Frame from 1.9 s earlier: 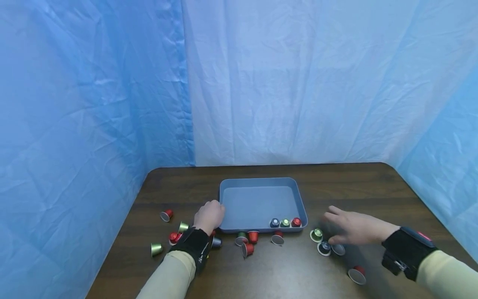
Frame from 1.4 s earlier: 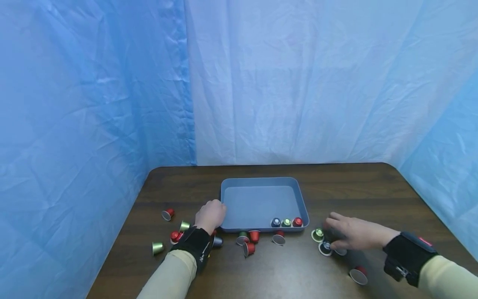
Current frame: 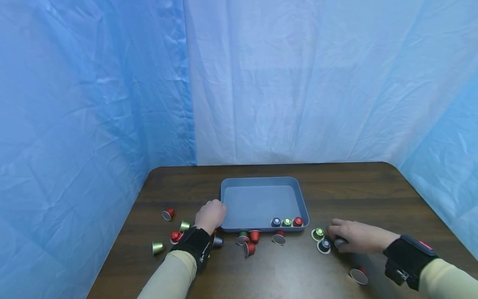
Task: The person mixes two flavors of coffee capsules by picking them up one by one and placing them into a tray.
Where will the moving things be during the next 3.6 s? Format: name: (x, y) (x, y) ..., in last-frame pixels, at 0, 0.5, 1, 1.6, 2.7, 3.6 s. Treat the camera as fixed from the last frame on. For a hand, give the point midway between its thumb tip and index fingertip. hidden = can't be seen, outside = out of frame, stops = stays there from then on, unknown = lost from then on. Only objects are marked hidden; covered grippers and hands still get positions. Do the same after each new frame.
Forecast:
dark blue coffee capsule: (340, 243) (339, 239) (336, 229) (333, 218) (316, 208) (293, 209)
right hand: (331, 247) (331, 244) (325, 231) (321, 221) (307, 213) (287, 213)

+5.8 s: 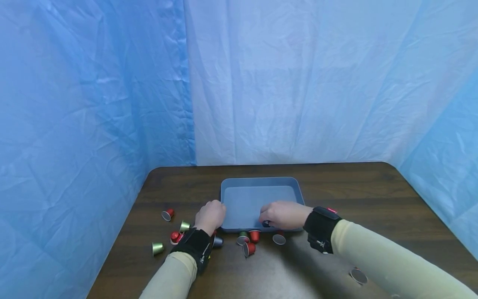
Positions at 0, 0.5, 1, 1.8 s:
right hand: (262, 226) (261, 228) (261, 223) (275, 225)

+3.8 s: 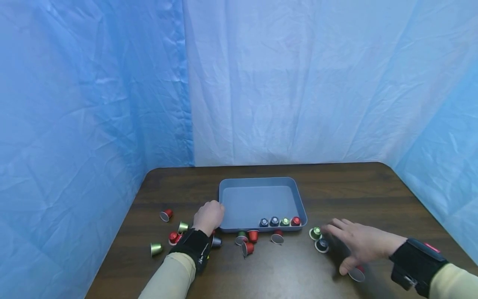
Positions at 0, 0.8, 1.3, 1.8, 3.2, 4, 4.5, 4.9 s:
red coffee capsule: (357, 273) (357, 273) hidden hidden hidden (327, 217) (324, 213) (313, 210)
right hand: (326, 249) (338, 255) (343, 260) (352, 259) (325, 230) (317, 221) (316, 218) (306, 216)

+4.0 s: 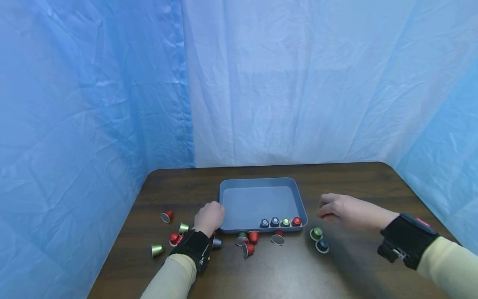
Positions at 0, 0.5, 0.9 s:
red coffee capsule: (327, 217) (324, 213) (312, 211)
right hand: (317, 221) (316, 218) (306, 216)

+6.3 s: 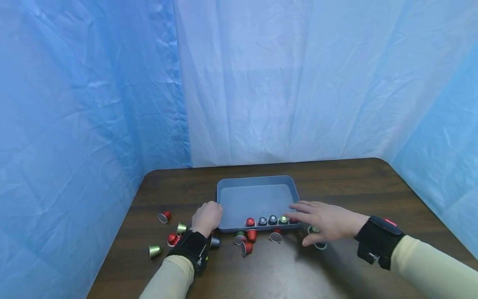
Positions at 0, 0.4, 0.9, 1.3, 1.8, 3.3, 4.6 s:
green coffee capsule: (314, 230) (314, 230) (314, 230) (314, 230) (313, 230) (306, 211) hidden
right hand: (290, 227) (304, 226) (310, 234) (311, 234) (308, 233) (303, 213) (244, 221)

